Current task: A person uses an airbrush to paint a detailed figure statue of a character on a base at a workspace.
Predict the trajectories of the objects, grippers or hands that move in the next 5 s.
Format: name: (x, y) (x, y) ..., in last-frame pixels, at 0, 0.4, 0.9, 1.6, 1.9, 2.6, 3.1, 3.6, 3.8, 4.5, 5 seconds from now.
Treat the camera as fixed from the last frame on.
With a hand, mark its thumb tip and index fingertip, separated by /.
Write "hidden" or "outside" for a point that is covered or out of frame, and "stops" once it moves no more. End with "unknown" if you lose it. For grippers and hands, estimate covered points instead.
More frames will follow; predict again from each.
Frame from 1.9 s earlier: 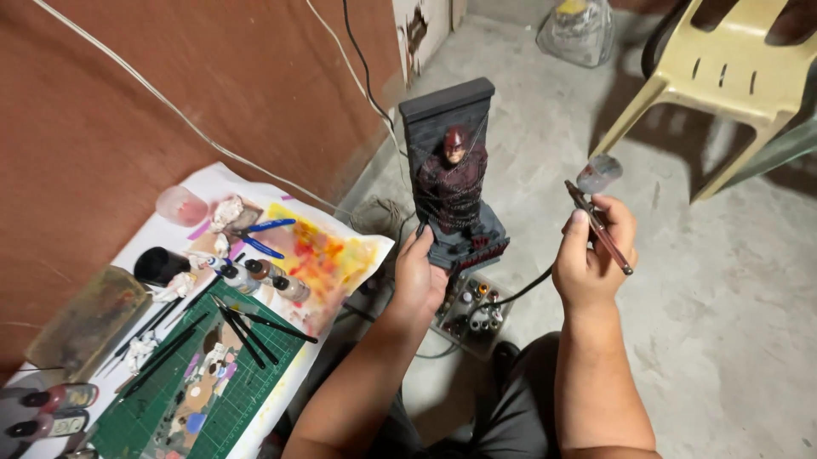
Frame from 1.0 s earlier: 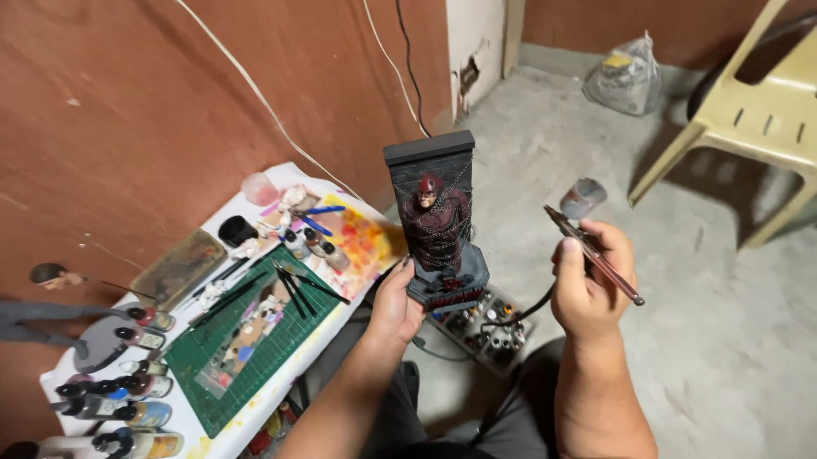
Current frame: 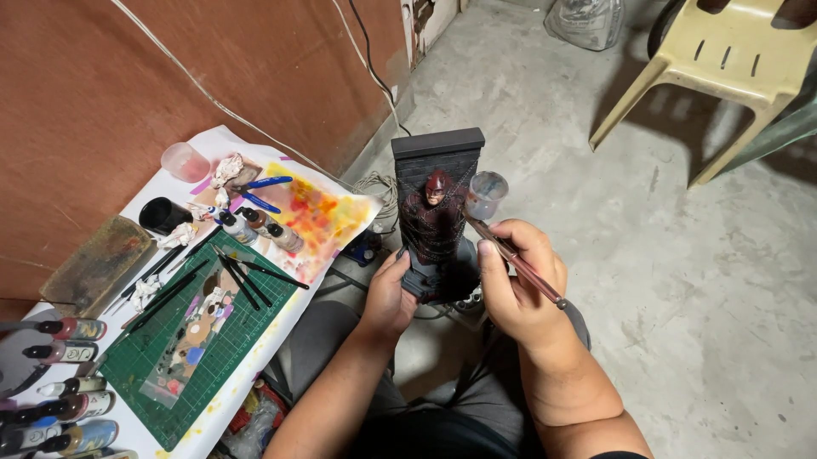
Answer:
red masked figure statue on gray base: (435, 214) (435, 215) (436, 217) (416, 195) (410, 157) (40, 165) (54, 215) (40, 223) (31, 227) (38, 232) (38, 234)
red airbrush with clear paint cup: (512, 256) (513, 255) (510, 258) (528, 246) (556, 241) (560, 216) (548, 207) (546, 204) (549, 203) (545, 203) (540, 203)
left hand: (407, 250)/(418, 241) (408, 251)/(419, 242) (408, 252)/(419, 244) (394, 241)/(399, 233) (393, 212)/(391, 203) (96, 239)/(108, 220) (81, 269)/(83, 259) (72, 271)/(78, 262) (67, 275)/(77, 265) (72, 280)/(84, 279) (80, 284)/(84, 280)
right hand: (491, 240)/(496, 229) (488, 241)/(494, 230) (485, 242)/(491, 231) (509, 233)/(519, 215) (533, 228)/(549, 212) (539, 208)/(553, 192) (528, 203)/(540, 185) (527, 199)/(538, 183) (530, 199)/(538, 181) (527, 200)/(535, 183) (521, 201)/(530, 187)

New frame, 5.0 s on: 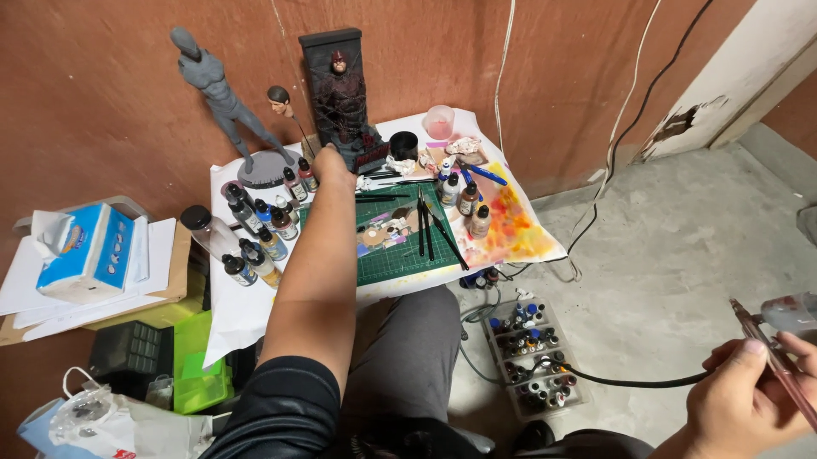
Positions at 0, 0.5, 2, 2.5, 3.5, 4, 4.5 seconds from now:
red masked figure statue on gray base: (341, 103) (336, 101) (334, 97) (340, 93) (518, 73) (733, 206) (741, 247)
red airbrush with clear paint cup: (776, 360) (781, 361) (762, 349) (756, 346) (813, 384) outside outside
left hand: (333, 149)/(335, 149) (336, 148)/(335, 145) (342, 145)/(321, 159) (343, 142)/(318, 153) (502, 140)/(505, 129) (686, 245)/(670, 243) (699, 280)/(667, 270)
right hand: (754, 344)/(776, 339) (766, 349)/(783, 341) (753, 350)/(769, 332) (748, 347)/(763, 331) (795, 363)/outside outside outside

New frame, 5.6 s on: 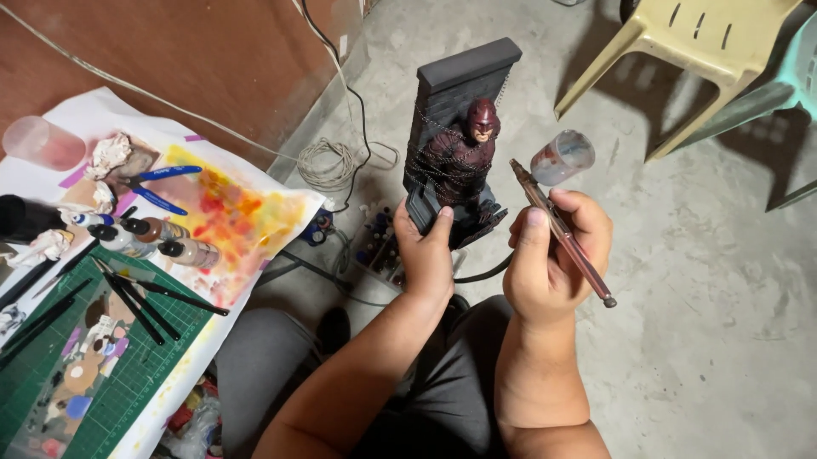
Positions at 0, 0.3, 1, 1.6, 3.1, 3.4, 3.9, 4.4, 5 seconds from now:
red masked figure statue on gray base: (457, 150) (453, 151) (440, 154) (438, 154) (437, 153) (435, 151) (432, 154) stops
red airbrush with clear paint cup: (562, 229) (550, 228) (527, 218) (526, 211) (524, 209) (523, 203) (510, 198) stops
left hand: (458, 206)/(412, 196) (449, 208)/(406, 201) (430, 212)/(377, 202) (427, 210)/(371, 201) (429, 209)/(375, 198) (422, 206)/(368, 195) stops
right hand: (542, 210)/(558, 197) (531, 208)/(543, 196) (514, 200)/(524, 188) (512, 195)/(521, 183) (511, 192)/(520, 182) (506, 187)/(518, 172) (493, 188)/(507, 179) stops

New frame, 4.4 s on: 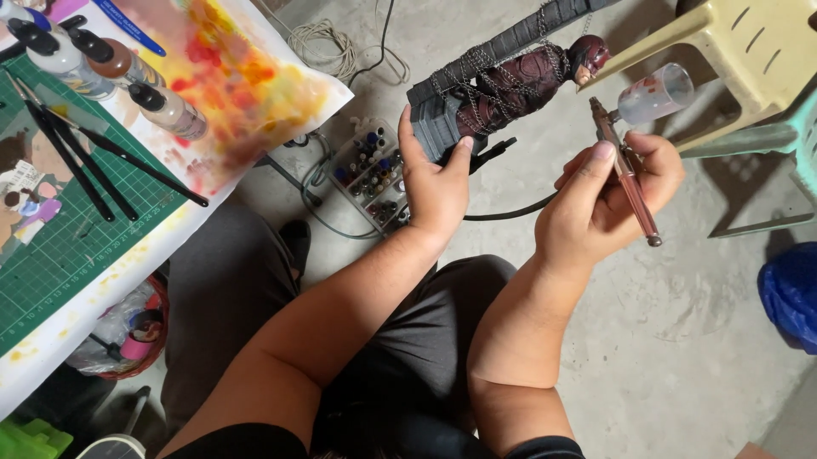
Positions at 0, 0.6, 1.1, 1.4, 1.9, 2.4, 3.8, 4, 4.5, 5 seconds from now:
red masked figure statue on gray base: (503, 83) (502, 83) (504, 85) (503, 86) (500, 81) (516, 87) (544, 117) stops
red airbrush with clear paint cup: (624, 168) (622, 168) (619, 168) (620, 167) (627, 174) (639, 209) (629, 192) (627, 191) stops
left hand: (465, 140)/(405, 109) (464, 140)/(405, 109) (464, 142)/(406, 109) (464, 142)/(407, 110) (463, 139)/(406, 111) (473, 141)/(465, 124) (496, 167)/(491, 152) stops
right hand: (612, 150)/(626, 146) (608, 149)/(625, 146) (607, 150)/(624, 143) (607, 148)/(622, 141) (615, 154)/(637, 143) (625, 183)/(647, 172) (619, 165)/(638, 153) (619, 163)/(637, 157) stops

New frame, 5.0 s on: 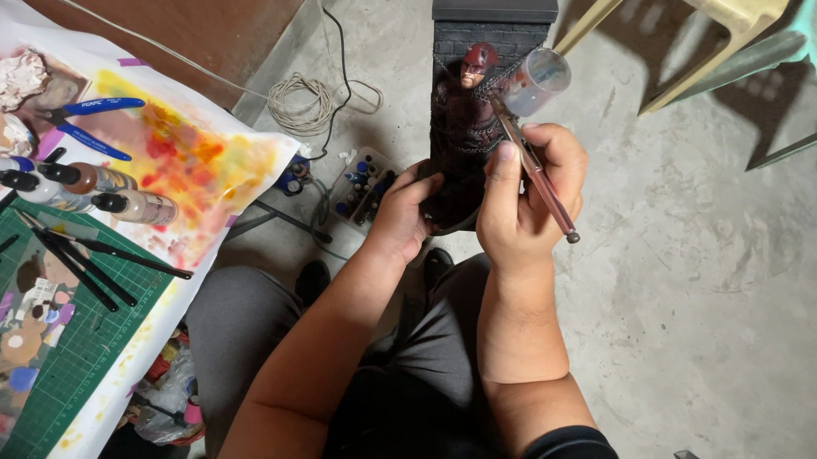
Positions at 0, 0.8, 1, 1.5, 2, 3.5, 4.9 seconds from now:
red masked figure statue on gray base: (475, 111) (470, 108) (469, 106) (461, 104) (455, 105) (455, 107) outside
red airbrush with clear paint cup: (532, 166) (530, 167) (530, 168) (532, 168) (531, 165) (529, 161) (557, 196)
left hand: (445, 173)/(441, 158) (444, 172)/(440, 160) (443, 170)/(437, 159) (440, 162)/(425, 151) (434, 161)/(413, 150) (434, 163)/(413, 152) outside
right hand: (515, 142)/(530, 134) (512, 143)/(527, 126) (513, 143)/(527, 127) (517, 143)/(530, 128) (517, 142)/(530, 128) (513, 141)/(525, 130) (531, 175)/(559, 158)

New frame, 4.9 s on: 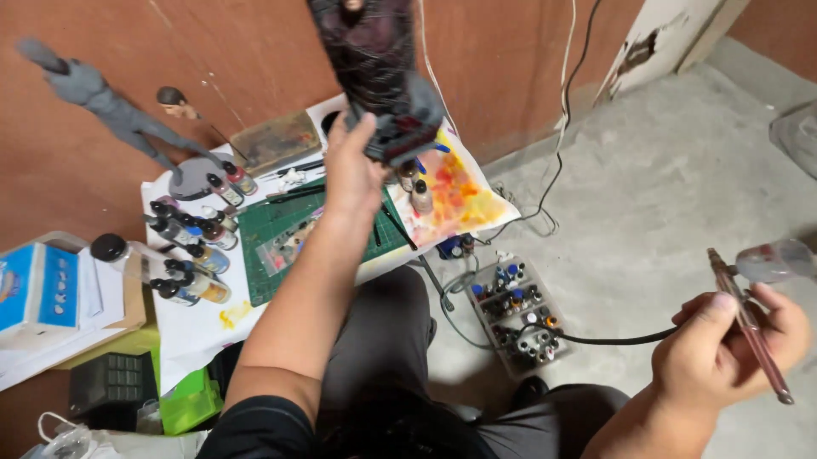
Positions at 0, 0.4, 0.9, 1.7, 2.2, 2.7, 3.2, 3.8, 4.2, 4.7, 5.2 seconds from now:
red masked figure statue on gray base: (377, 64) (253, 54) (243, 73) (253, 88) (250, 89) (246, 88) (242, 85) (243, 88) (242, 91) (240, 88) (235, 85)
red airbrush with clear paint cup: (748, 323) (706, 290) (699, 286) (695, 285) (695, 286) (693, 286) (691, 285) (688, 285) stops
left hand: (372, 118)/(364, 107) (270, 112)/(264, 113) (262, 126)/(251, 131) (265, 134)/(251, 144) (262, 133)/(258, 142) (265, 119)/(255, 139) (285, 119)/(252, 137) (296, 138)/(255, 145) (275, 121)/(235, 124) (274, 97)/(235, 118) (267, 96)/(235, 115)
right hand: (730, 298)/(762, 296) (689, 276)/(709, 265) (682, 274)/(701, 263) (678, 272)/(700, 263) (677, 273)/(699, 264) (675, 272)/(697, 264) (673, 273)/(696, 262) (669, 271)/(691, 261) stops

